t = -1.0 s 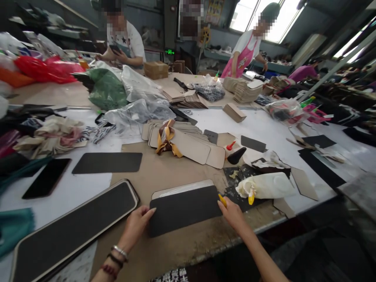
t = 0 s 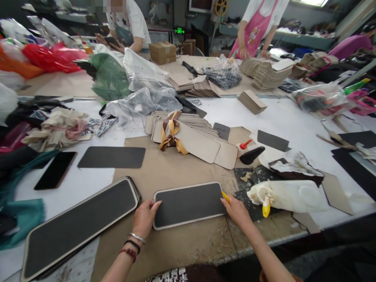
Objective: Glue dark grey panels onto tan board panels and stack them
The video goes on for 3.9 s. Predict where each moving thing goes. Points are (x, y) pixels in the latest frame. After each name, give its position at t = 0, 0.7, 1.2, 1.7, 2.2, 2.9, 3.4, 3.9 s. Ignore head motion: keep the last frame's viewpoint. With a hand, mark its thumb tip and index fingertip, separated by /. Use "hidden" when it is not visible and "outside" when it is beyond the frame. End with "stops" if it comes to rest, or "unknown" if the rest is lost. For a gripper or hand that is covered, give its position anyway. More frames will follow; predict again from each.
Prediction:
yellow-handled glue brush: (226, 197) (226, 197) (232, 196) (228, 196) (226, 195) (226, 195) (201, 192) (166, 187)
dark grey panel: (189, 204) (189, 205) (190, 205) (188, 205) (185, 207) (186, 206) (191, 209) (104, 223)
tan board panel: (189, 205) (187, 210) (192, 213) (184, 214) (182, 214) (180, 211) (170, 222) outside
left hand: (160, 202)/(155, 210) (159, 203)/(155, 211) (158, 204)/(153, 203) (153, 205)/(152, 209) (152, 207)/(152, 210) (153, 206)/(151, 213) (155, 208)/(154, 214) (22, 252)/(37, 249)

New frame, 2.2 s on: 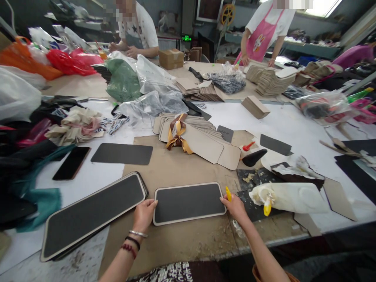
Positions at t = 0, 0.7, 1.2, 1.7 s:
yellow-handled glue brush: (229, 194) (228, 194) (204, 189) (173, 182)
dark grey panel: (189, 203) (190, 202) (196, 203) (117, 210)
tan board panel: (189, 204) (188, 201) (182, 205) (20, 243)
left hand: (158, 200)/(157, 204) (160, 199)/(157, 206) (162, 201)/(160, 206) (52, 227)/(61, 228)

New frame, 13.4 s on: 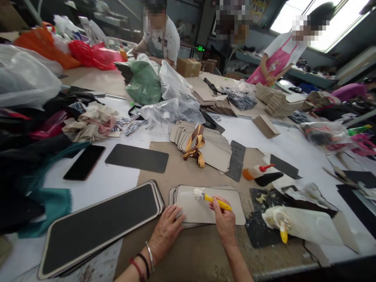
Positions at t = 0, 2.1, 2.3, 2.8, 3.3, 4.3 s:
yellow-handled glue brush: (213, 201) hidden (310, 242) (204, 205) (247, 201) (200, 221)
left hand: (180, 224)/(186, 217) (180, 227)/(184, 221) (179, 226)/(183, 222) (179, 225)/(182, 222) (180, 227)/(183, 222) (178, 226)/(180, 224)

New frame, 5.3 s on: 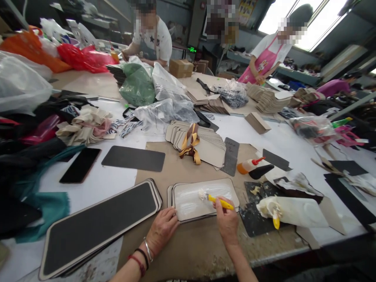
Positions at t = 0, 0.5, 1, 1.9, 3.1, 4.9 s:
yellow-handled glue brush: (217, 201) (230, 193) (237, 215) (239, 200) hidden (202, 185)
left hand: (178, 220)/(179, 220) (179, 221)/(181, 219) (179, 222)/(181, 220) (174, 221)/(178, 219) (163, 177)/(164, 174) unknown
right hand: (213, 201)/(212, 199) (229, 192)/(226, 191) (235, 216)/(231, 211) (238, 199)/(237, 199) unknown

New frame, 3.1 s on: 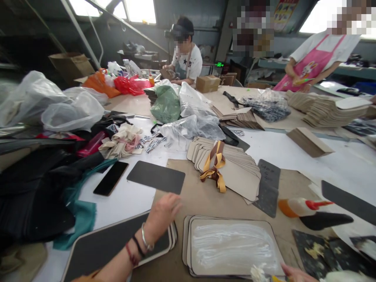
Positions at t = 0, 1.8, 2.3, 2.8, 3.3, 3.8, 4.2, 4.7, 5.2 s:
yellow-handled glue brush: hidden (227, 229) outside outside outside (293, 262) (279, 243) (278, 241) (282, 246)
dark grey panel: (156, 177) hidden hidden outside outside (240, 277) (234, 250) stops

